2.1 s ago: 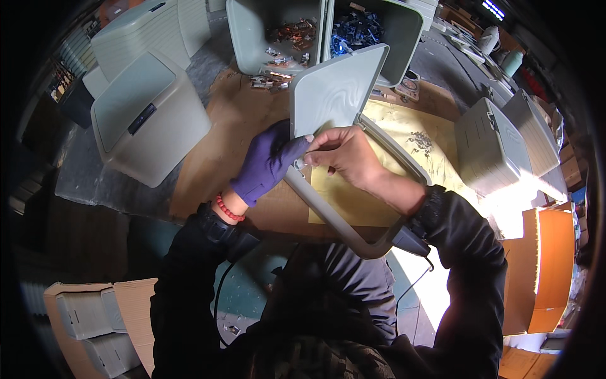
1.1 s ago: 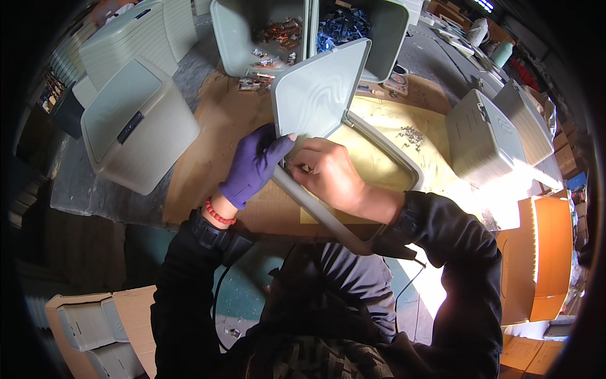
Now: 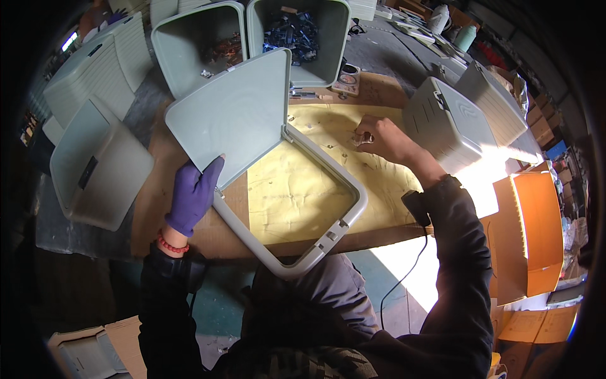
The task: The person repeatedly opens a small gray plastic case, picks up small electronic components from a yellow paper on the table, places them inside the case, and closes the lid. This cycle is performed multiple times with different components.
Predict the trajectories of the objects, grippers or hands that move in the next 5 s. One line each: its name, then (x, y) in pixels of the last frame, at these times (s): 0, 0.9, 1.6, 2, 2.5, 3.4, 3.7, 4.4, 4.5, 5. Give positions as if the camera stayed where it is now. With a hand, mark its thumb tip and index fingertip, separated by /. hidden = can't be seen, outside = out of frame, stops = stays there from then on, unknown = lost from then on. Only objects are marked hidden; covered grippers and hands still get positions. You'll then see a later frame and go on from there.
gray hinged plastic lid with frame: (248, 142) (253, 140) (247, 138) (227, 127) (225, 140) (246, 159) (235, 161) (240, 189) (235, 195) (79, 142)
shiny blue latch button: hidden hidden hidden (303, 93) (307, 210) (207, 254) (245, 263) (271, 231) (267, 241) (95, 156)
small metal spring: (358, 142) (289, 127) (277, 126) (264, 115) hidden hidden hidden hidden hidden hidden
left hand: (220, 163)/(223, 156) (231, 163)/(230, 160) (227, 160)/(223, 157) (201, 146)/(194, 139) (182, 167)/(172, 137) (222, 253)/(202, 234) (255, 275)/(230, 258) (272, 266)/(242, 218) (261, 264)/(226, 220) (88, 185)/(70, 162)
right hand: (359, 146)/(358, 133) (297, 129)/(299, 125) (302, 115)/(314, 99) (314, 94)/(309, 87) (312, 200)/(307, 199) (243, 282)/(229, 196) (272, 285)/(241, 207) (325, 196)/(320, 153) (325, 210)/(320, 160) (455, 140)/(473, 116)

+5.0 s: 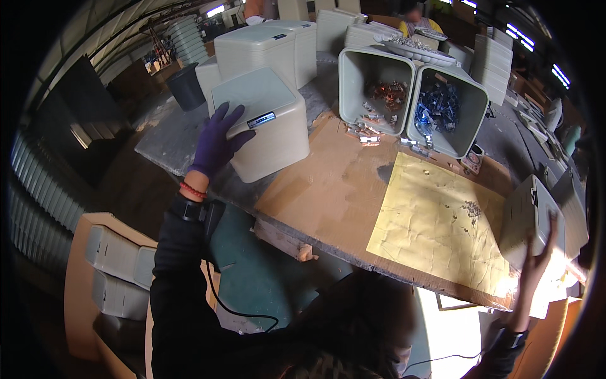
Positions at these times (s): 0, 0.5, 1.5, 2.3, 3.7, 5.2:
gray hinged plastic lid with frame: (549, 218) (563, 214) (394, 180) (397, 178) (397, 176) (385, 179)
small metal spring: hidden hidden (454, 199) (368, 215) (370, 212) hidden
left hand: (247, 135)/(239, 108) (296, 145)/(305, 114) (376, 187)/(371, 183) (379, 196)/(378, 177) (378, 197)/(378, 182) (365, 182)/(366, 177)
right hand: (535, 234)/(552, 216) (570, 253)/(575, 251) (453, 206)/(458, 200) (372, 218)/(371, 209) (370, 211)/(373, 208) (453, 207)/(455, 200)

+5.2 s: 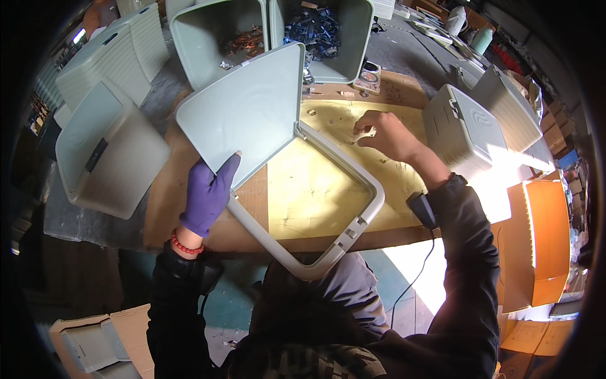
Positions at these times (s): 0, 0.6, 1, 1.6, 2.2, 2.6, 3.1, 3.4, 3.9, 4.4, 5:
gray hinged plastic lid with frame: (260, 144) (261, 143) (260, 143) (262, 141) (263, 140) (261, 139) (268, 139) (270, 137) (265, 140) (263, 144) (242, 123)
small metal spring: (356, 139) (357, 141) (308, 137) (304, 129) (305, 122) (304, 120) (299, 121) (301, 122) (297, 122) (295, 123) hidden
left hand: (237, 159)/(237, 152) (239, 162)/(241, 155) (243, 160)/(243, 159) (246, 160)/(245, 157) (246, 159)/(245, 155) (246, 160)/(244, 155) (262, 170)/(258, 157) (261, 169)/(258, 160) (255, 169)/(253, 162) (256, 171)/(252, 162) (222, 136)/(213, 128)
right hand: (361, 139)/(359, 131) (361, 146)/(360, 139) (323, 140)/(316, 135) (311, 129)/(309, 125) (316, 126)/(311, 121) (319, 129)/(308, 119) (305, 125)/(304, 121) (301, 123)/(315, 99) (300, 123)/(311, 100) (303, 123)/(300, 118) (299, 91)/(298, 80)

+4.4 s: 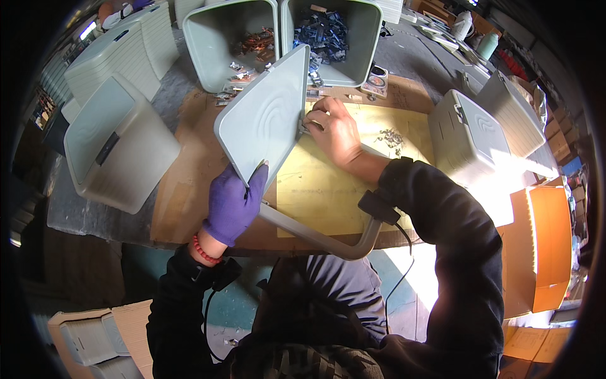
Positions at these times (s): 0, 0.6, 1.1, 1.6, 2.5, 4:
gray hinged plastic lid with frame: (273, 144) (253, 123) (262, 111) (260, 115) (272, 127) (94, 117)
shiny blue latch button: hidden (304, 84) (311, 178) (308, 209) (290, 223) (105, 139)
left hand: (265, 170)/(261, 161) (232, 135)/(223, 127) (209, 117)/(201, 106) (313, 217)/(299, 177) (316, 254)/(295, 196) (98, 148)/(80, 128)
right hand: (311, 125)/(309, 119) (308, 93)/(307, 82) (326, 177)/(312, 159) (316, 214)/(310, 186) (319, 242)/(331, 164) (514, 169)/(520, 161)

